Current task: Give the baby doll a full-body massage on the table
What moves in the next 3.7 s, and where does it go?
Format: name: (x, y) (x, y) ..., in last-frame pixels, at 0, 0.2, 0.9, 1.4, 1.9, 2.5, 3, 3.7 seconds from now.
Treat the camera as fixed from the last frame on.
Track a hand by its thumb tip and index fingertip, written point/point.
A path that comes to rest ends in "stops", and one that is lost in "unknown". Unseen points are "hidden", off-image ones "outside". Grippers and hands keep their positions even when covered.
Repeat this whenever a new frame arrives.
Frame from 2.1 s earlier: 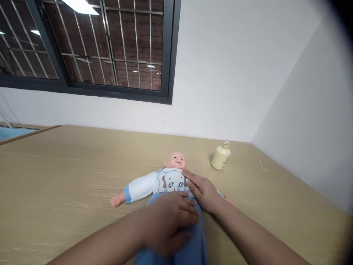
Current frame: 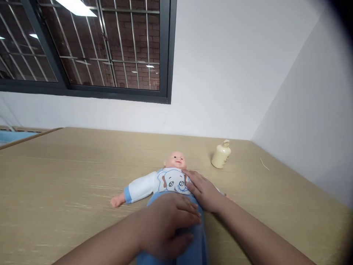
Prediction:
left hand: (190, 236)/(209, 225) (183, 212)/(196, 186) (167, 175)/(172, 169) (169, 177)/(174, 170) (166, 175)/(170, 169) (164, 170)/(167, 170) (124, 197)/(132, 185) (126, 187)/(127, 186)
right hand: (187, 184)/(182, 172) (187, 184)/(181, 171) (179, 213)/(169, 192) (178, 207)/(174, 178) (186, 181)/(184, 172) (193, 182)/(190, 177) (218, 204)/(223, 202) (226, 190)/(221, 186)

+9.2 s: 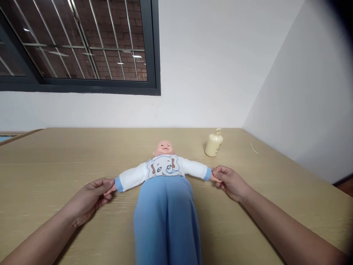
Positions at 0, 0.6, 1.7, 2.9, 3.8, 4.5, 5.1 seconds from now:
left hand: (115, 183)/(114, 188) (117, 192)/(119, 180) (141, 158)/(146, 160) (139, 163)/(136, 159) (152, 173)/(154, 166) (150, 172)/(148, 165) (138, 162)/(137, 161)
right hand: (213, 171)/(215, 175) (219, 177)/(211, 165) (191, 155)/(189, 149) (196, 157)/(197, 154) (187, 170)/(179, 158) (189, 168)/(187, 165) (197, 156)/(197, 155)

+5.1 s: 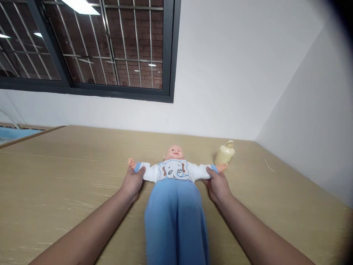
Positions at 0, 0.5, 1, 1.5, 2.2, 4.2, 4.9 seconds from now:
baby doll in white and blue outfit: (175, 191) (176, 198) (176, 203) (176, 198) (177, 194) (175, 195) (178, 204)
left hand: (147, 166)/(146, 165) (158, 180)/(161, 176) (158, 183)/(163, 179) (152, 173)/(150, 165) (153, 172)/(150, 165) (153, 173)/(151, 167) (160, 186)/(166, 179)
right hand: (206, 167)/(207, 166) (195, 184)/(194, 181) (199, 191)/(194, 185) (203, 175)/(204, 173) unknown

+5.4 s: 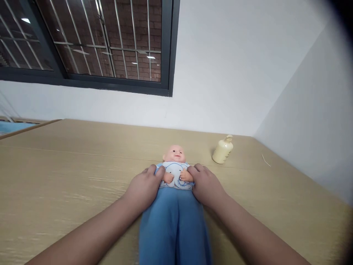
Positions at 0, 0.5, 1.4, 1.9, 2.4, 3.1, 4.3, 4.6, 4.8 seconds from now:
baby doll in white and blue outfit: (175, 196) (173, 189) (174, 191) (175, 194) (173, 189) stops
left hand: (156, 179)/(163, 172) (145, 162)/(142, 159) (156, 174)/(161, 166) (158, 177)/(164, 171) (149, 164)/(147, 159) (148, 163)/(146, 158) (149, 168)/(150, 161) (146, 164)/(145, 160) (144, 164)/(143, 161)
right hand: (197, 181)/(189, 176) (203, 164)/(204, 160) (195, 179)/(186, 171) (194, 180)/(187, 175) (200, 168)/(201, 162) (199, 167)/(201, 160) (199, 173)/(198, 166) (202, 170)/(202, 162) (202, 169)/(201, 163)

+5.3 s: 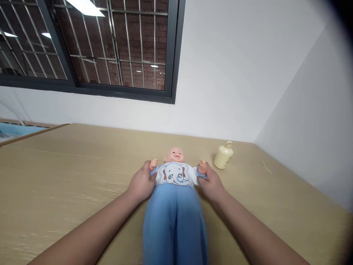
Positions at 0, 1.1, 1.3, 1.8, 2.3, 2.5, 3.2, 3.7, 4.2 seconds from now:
left hand: (157, 171)/(155, 166) (152, 166)/(149, 164) (144, 160)/(140, 162) (139, 160)/(137, 161) (169, 234)/(177, 235) (174, 243)/(182, 239) (179, 248)/(179, 239) (166, 231)/(174, 212) (168, 213)/(172, 204)
right hand: (201, 177)/(199, 173) (203, 174)/(203, 170) (208, 169)/(206, 165) (213, 164)/(210, 164) (210, 167)/(204, 167) (209, 166)/(203, 167) (200, 165)/(201, 162) (201, 171)/(201, 165) (194, 176)/(186, 164)

